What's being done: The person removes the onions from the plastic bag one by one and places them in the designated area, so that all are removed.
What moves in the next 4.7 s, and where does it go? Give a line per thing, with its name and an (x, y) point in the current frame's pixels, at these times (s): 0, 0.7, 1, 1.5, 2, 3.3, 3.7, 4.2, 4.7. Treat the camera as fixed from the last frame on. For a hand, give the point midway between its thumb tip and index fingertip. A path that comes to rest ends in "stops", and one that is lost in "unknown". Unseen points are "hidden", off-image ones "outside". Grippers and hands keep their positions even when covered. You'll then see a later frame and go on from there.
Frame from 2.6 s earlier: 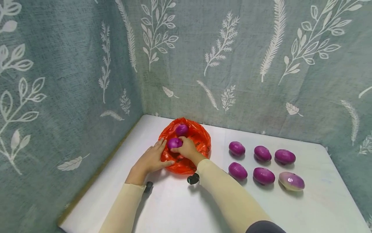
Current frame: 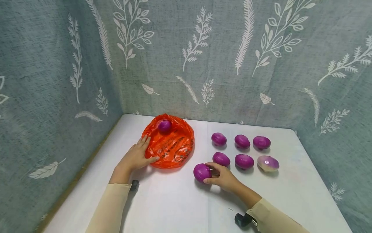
purple onion: (202, 173) (214, 182) (220, 186) (223, 188) stops
right hand: (200, 172) (210, 180) (216, 183) (220, 186) (220, 185) (200, 165) (193, 154) (183, 147) (171, 137)

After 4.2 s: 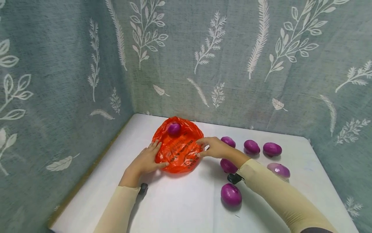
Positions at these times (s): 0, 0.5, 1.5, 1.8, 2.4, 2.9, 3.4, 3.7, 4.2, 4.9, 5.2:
purple onion: (174, 129) (174, 129) (172, 130) (172, 131) (173, 136) (179, 135) (189, 138) (193, 140) (203, 146) (224, 156) (233, 164)
right hand: (191, 149) (179, 138) (168, 129) (167, 130) (168, 136) (175, 136) (184, 138) (189, 140) (200, 146) (220, 156) (229, 163)

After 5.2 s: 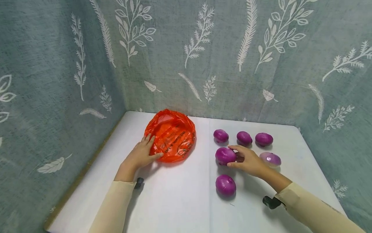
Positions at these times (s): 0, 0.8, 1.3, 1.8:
purple onion: (226, 155) (244, 173) (250, 182) (251, 185)
right hand: (222, 155) (241, 173) (246, 182) (247, 185)

